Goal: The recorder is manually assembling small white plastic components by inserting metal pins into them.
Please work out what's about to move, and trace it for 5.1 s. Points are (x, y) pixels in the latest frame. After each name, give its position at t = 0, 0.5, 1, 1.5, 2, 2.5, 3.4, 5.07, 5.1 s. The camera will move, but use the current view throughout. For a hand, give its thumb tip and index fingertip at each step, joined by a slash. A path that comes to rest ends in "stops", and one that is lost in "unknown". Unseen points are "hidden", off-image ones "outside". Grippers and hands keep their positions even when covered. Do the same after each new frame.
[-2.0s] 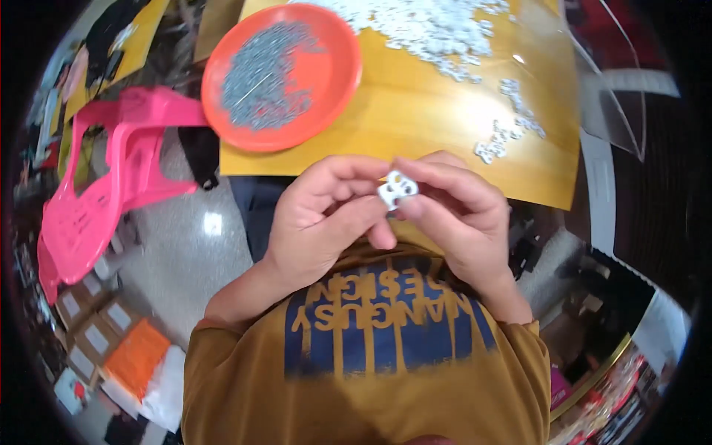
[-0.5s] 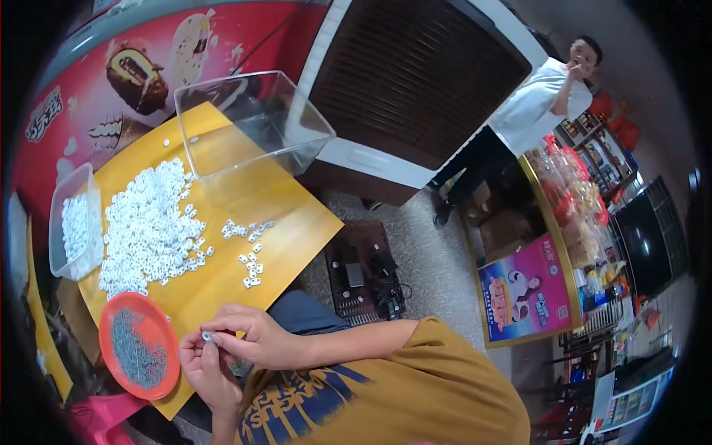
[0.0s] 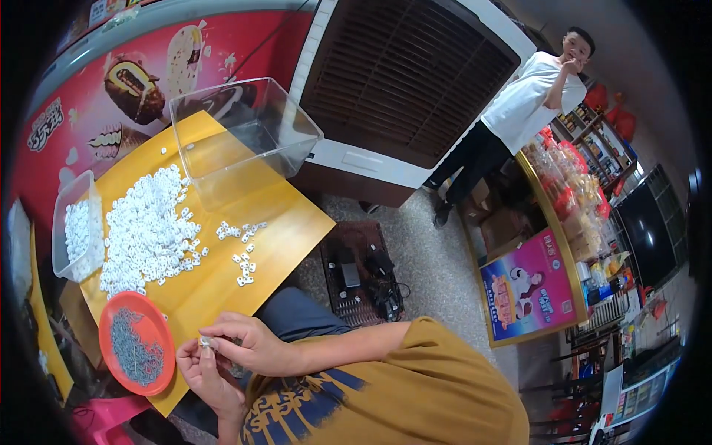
white plastic cord lock: (205, 342) (206, 342) (206, 339) (209, 339) (210, 340) (211, 337) (215, 347) (219, 356) (219, 360)
right hand: (216, 343)/(206, 334) (216, 343)/(208, 335) (218, 339)/(211, 334) (218, 339)/(213, 334) (219, 342)/(214, 336) (220, 338)/(216, 333) (224, 348)/(216, 342) (220, 355)/(212, 354) (221, 357)/(213, 356)

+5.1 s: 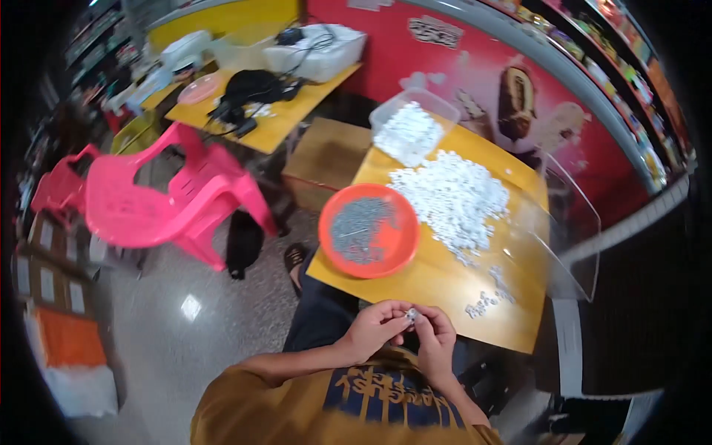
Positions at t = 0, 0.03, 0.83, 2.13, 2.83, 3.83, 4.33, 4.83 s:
white plastic cord lock: (412, 315) (408, 316) (421, 331) (426, 321) (431, 319) (431, 317) (432, 314) (422, 309)
right hand: (414, 316)/(410, 308) (414, 318)/(409, 310) (427, 338)/(428, 318) (424, 335)/(429, 307) (427, 334)/(431, 305) (434, 326)/(431, 308) (436, 322)/(433, 304) (426, 316)/(424, 304)

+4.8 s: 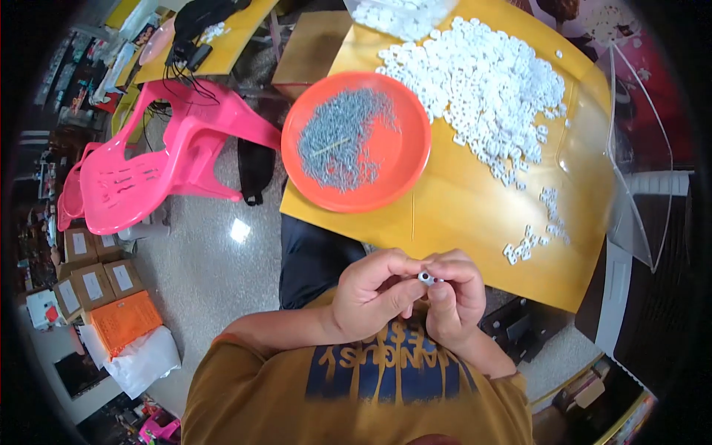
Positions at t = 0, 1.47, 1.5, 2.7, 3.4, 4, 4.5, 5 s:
white two-hole plastic insert: hidden (535, 236) (535, 236) (435, 265) (435, 269) (435, 271) hidden hidden
small metal spring: hidden hidden hidden hidden (402, 138) (397, 148) (391, 156) (384, 164)
left hand: (417, 291)/(427, 269) (521, 228)/(534, 227) (522, 229)/(533, 227) (430, 270)/(438, 262) (419, 283)/(424, 270) (421, 280)/(433, 266) stops
right hand: (432, 290)/(432, 270) (535, 275)/(541, 262) (535, 274)/(541, 262) (461, 179)/(454, 154) (421, 152)/(409, 137) (415, 146)/(407, 137) (408, 139)/(406, 133) (403, 157)/(395, 151)

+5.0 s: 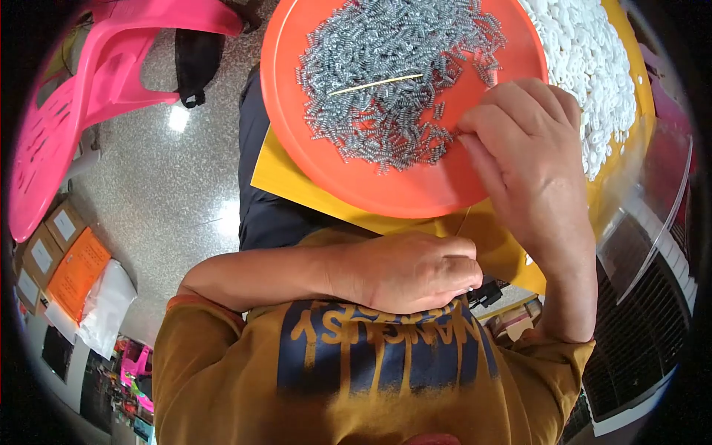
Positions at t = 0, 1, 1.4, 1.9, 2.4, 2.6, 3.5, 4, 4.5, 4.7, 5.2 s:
white two-hole plastic insert: hidden hidden hidden hidden hidden hidden hidden (486, 390) (491, 378) (488, 374) (485, 364)
small metal spring: (454, 133) hidden hidden hidden hidden hidden hidden (494, 379) (495, 366) (490, 358) (489, 353)
left hand: (452, 295)/(469, 283) (475, 254)/(475, 245) (480, 234)/(486, 226) (445, 256)/(441, 247) (453, 283)/(441, 270) (454, 292)/(444, 280) (454, 342)/(461, 330) (474, 393)/(490, 379) (479, 378)/(494, 372) (473, 373)/(491, 368) (471, 366)/(488, 359)
right hand: (488, 136)/(486, 127) (519, 152)/(516, 149) (511, 230)/(516, 220) (466, 248)/(471, 234) (474, 265)/(461, 260) (474, 279)/(459, 272) (483, 321)/(475, 317) (500, 386)/(502, 376) (498, 372)/(504, 367) (491, 365)/(499, 360) (485, 354)/(487, 349)

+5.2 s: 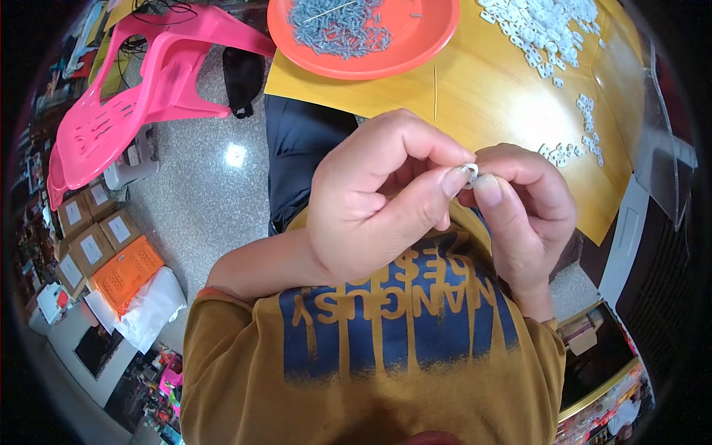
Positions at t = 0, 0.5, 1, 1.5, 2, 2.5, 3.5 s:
white two-hole plastic insert: (469, 175) (471, 175) (443, 160) (469, 136) (465, 124) (475, 108) (509, 114)
small metal spring: (480, 178) (479, 179) (452, 163) (478, 137) (474, 125) (484, 111) (524, 118)
white rounded plastic housing: hidden hidden hidden hidden hidden (550, 46) (546, 115)
left hand: (451, 182)/(464, 158) (452, 177)/(463, 158) (433, 156)/(439, 143) (461, 129)/(462, 123) (455, 117)/(459, 109) (465, 101)/(468, 97) (494, 102)/(498, 93)
right hand: (479, 187)/(478, 177) (480, 189)/(483, 177) (467, 169)/(465, 166) (508, 152)/(512, 139) (576, 86)/(578, 72) (561, 58)/(562, 50) (564, 114)/(543, 89)

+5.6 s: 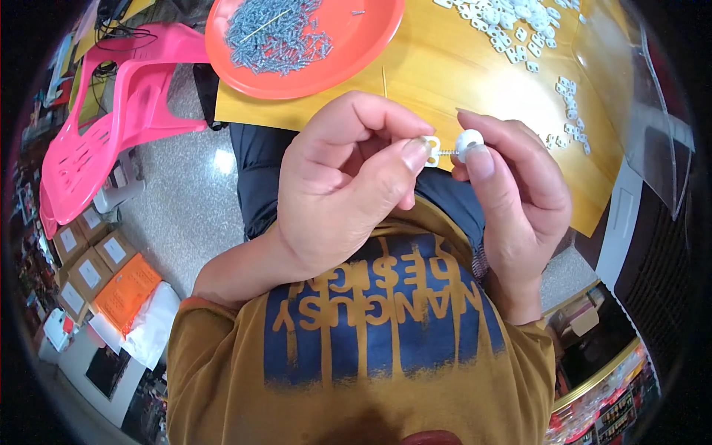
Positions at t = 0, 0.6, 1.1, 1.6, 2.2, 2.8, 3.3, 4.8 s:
white two-hole plastic insert: (431, 151) (432, 158) (432, 152) (439, 158) (444, 160) (455, 172) (459, 183) (470, 197)
white rounded plastic housing: (469, 145) (468, 150) (466, 148) (460, 153) (460, 153) (468, 162) (468, 173) (474, 189)
left hand: (413, 150)/(420, 135) (409, 157)/(421, 140) (412, 151)/(424, 135) (425, 162)/(432, 141) (429, 160)/(441, 134) (429, 181)/(450, 127) (435, 193)/(450, 150) (449, 206)/(451, 180)
right hand: (478, 156)/(465, 119) (485, 148)/(458, 121) (472, 158)/(467, 124) (466, 163)/(461, 127) (462, 176)/(472, 125) (456, 199)/(472, 132) (452, 202)/(473, 137) (476, 206)/(464, 159)

